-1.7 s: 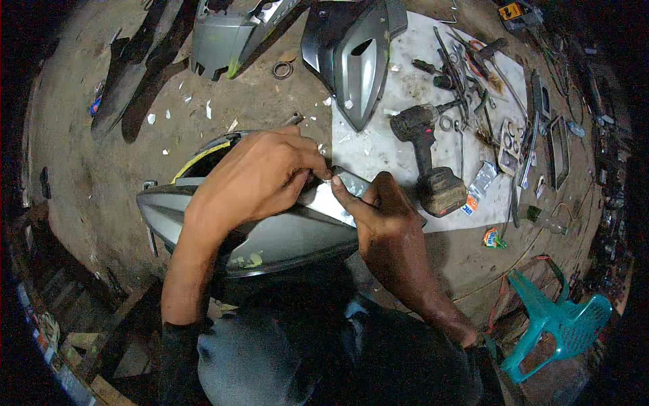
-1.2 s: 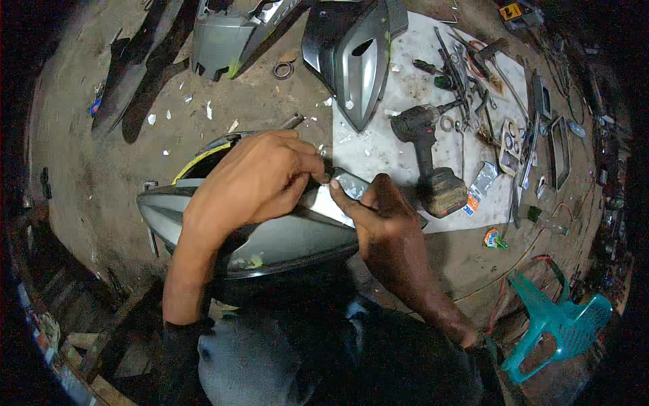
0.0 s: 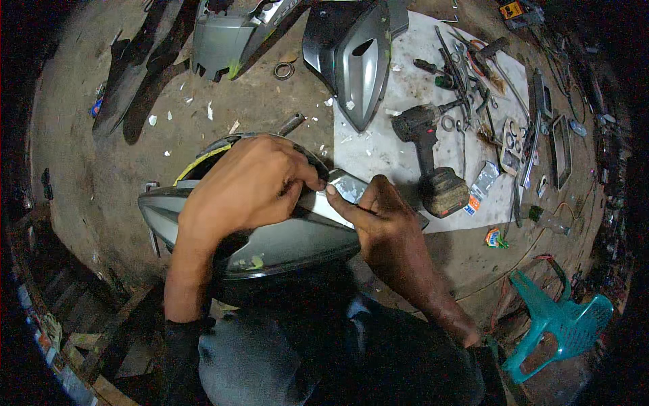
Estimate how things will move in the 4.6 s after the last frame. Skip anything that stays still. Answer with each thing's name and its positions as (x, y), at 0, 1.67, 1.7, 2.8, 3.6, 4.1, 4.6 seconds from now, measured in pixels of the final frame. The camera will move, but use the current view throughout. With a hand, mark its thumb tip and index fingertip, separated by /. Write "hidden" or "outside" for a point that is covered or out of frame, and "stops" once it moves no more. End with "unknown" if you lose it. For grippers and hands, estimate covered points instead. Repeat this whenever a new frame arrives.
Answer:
thin metal cutter blade: hidden (349, 186) (357, 181) (379, 156) stops
left hand: (291, 188)/(307, 183) (307, 202)/(324, 185) (306, 203)/(323, 185) (320, 219)/(326, 190) (312, 195)/(324, 180) (322, 201)/(328, 182) (326, 212)/(325, 181)
right hand: (361, 219)/(330, 193) (370, 221)/(361, 203) (378, 212)/(371, 195) (381, 170)/(383, 156) stops

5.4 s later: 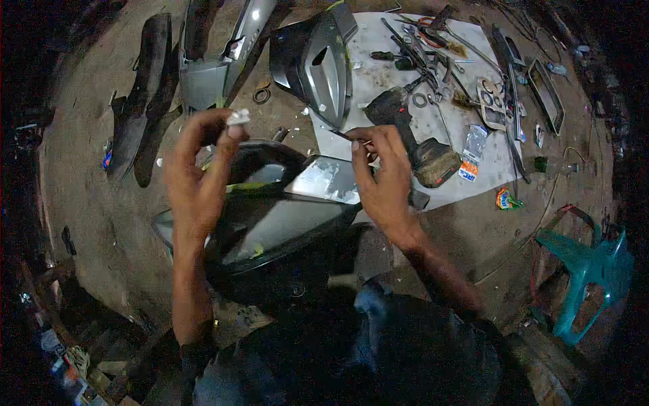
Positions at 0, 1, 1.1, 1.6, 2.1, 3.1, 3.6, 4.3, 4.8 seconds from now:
thin metal cutter blade: (345, 136) (339, 171) (341, 171) (339, 167) hidden hidden hidden hidden hidden
left hand: (236, 132)/(232, 121) (317, 169)/(321, 157) (318, 171)/(320, 158) (287, 173)/(287, 159) (285, 172)/(283, 163) (285, 195)/(306, 170) (286, 188)/(302, 164) (289, 186)/(326, 176) (286, 198)/(316, 181)
right hand: (361, 144)/(357, 133) (350, 187)/(346, 171) (352, 185)/(349, 166) (363, 191)/(349, 169) (358, 197)/(333, 179) (352, 203)/(326, 185) (347, 204)/(318, 184) (362, 207)/(341, 187) (350, 205)/(330, 189)

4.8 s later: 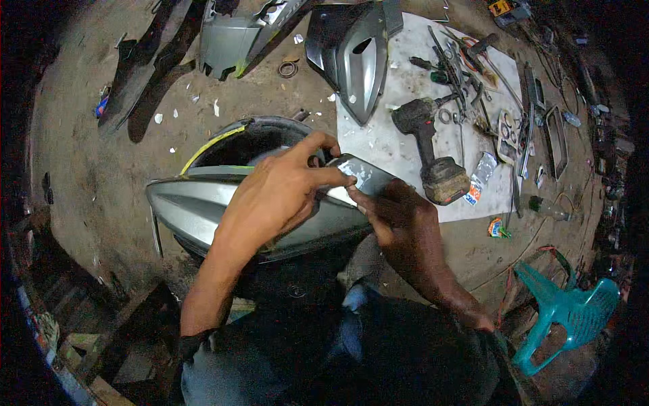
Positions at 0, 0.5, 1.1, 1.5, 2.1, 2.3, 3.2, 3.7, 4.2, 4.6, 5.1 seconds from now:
silver motorcycle fairing panel with mesh vent: (281, 213) (281, 212) (283, 213) (283, 214) (297, 218) (303, 221) (306, 225) (304, 222) (304, 222) (291, 219) (295, 219)
thin metal cutter blade: hidden hidden hidden hidden (347, 179) (402, 137) (394, 135) (390, 131) (436, 147) (407, 194) (374, 216)
left hand: (309, 190)/(345, 180) (310, 187)/(353, 177) (310, 190)/(339, 182) (314, 193)/(334, 184) (307, 180)/(328, 156) (325, 193)/(336, 167) (324, 190)/(343, 179) (297, 158)/(321, 147) (316, 96)/(304, 86) (346, 240)/(357, 198) (337, 240)/(346, 210)
right hand: (371, 210)/(355, 190) (392, 221)/(373, 192) (374, 215)/(352, 187) (373, 214)/(350, 191) (371, 197)/(354, 172) (404, 162)/(408, 132) (392, 150)/(402, 130) (390, 150)/(400, 129) (431, 165)/(435, 147) (420, 206)/(409, 207) (392, 226)/(395, 202)

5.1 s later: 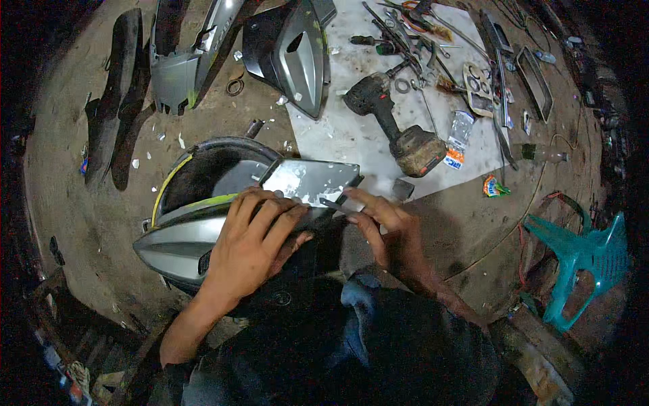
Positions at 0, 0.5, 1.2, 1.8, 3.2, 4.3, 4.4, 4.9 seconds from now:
thin metal cutter blade: (336, 206) (353, 179) (343, 185) (339, 192) (338, 193) (339, 202) (339, 203) (331, 208)
left hand: (301, 238)/(298, 208) (302, 230)/(292, 179) (311, 227)/(285, 163) (312, 226)/(286, 161) (318, 231)/(297, 163) (318, 234)/(323, 189) (317, 233)/(322, 191) (316, 231)/(314, 195)
right hand: (358, 212)/(353, 187) (364, 197)/(354, 180) (363, 198)/(350, 184) (357, 206)/(343, 188) (355, 215)/(343, 195) (352, 216)/(338, 196) (351, 215)/(336, 197) (346, 220)/(330, 202)

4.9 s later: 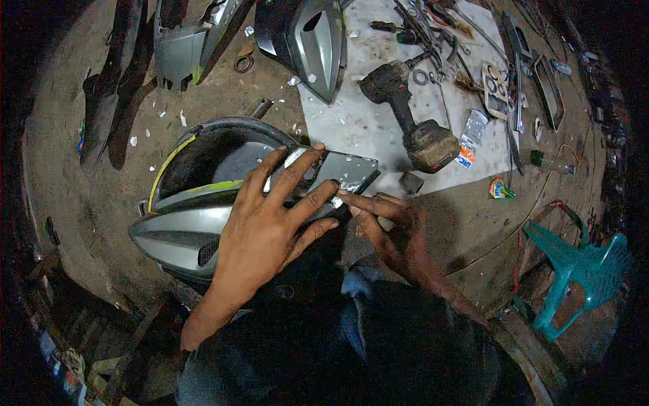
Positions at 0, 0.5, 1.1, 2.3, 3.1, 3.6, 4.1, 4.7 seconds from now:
left hand: (328, 224)/(328, 186) (324, 223)/(329, 166) (330, 209)/(336, 189) (302, 160)/(301, 142) (311, 160)/(312, 139) (305, 164)/(312, 139) stops
right hand: (358, 214)/(343, 194) (353, 211)/(341, 191) (413, 178)/(407, 168) (331, 200)/(368, 156) (337, 196)/(360, 160) (349, 198)/(365, 165) (333, 193)/(359, 161) (371, 181)/(379, 148)

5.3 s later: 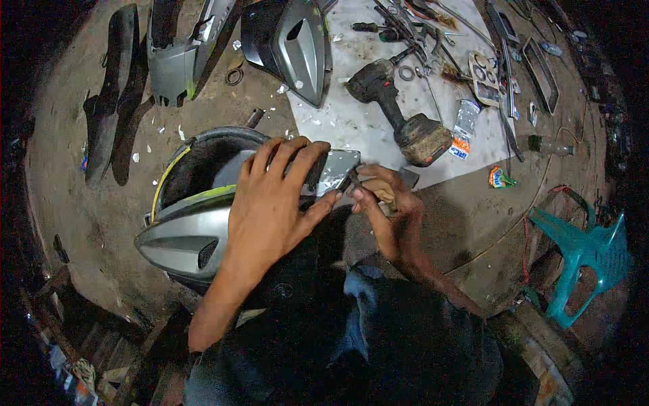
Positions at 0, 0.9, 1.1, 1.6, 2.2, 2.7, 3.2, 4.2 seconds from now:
thin metal cutter blade: (354, 179) (351, 176) (352, 176) (331, 194) (347, 180) (338, 187) (347, 180) (343, 179)
left hand: (328, 193)/(320, 146) (303, 180)/(319, 145) (300, 182)/(321, 145) unknown
right hand: (357, 193)/(358, 173) (355, 186)/(354, 170) (356, 188)/(353, 176) (341, 203)/(336, 192) (352, 192)/(349, 179) (343, 203)/(340, 191) (352, 192)/(349, 178) (346, 194)/(344, 185)

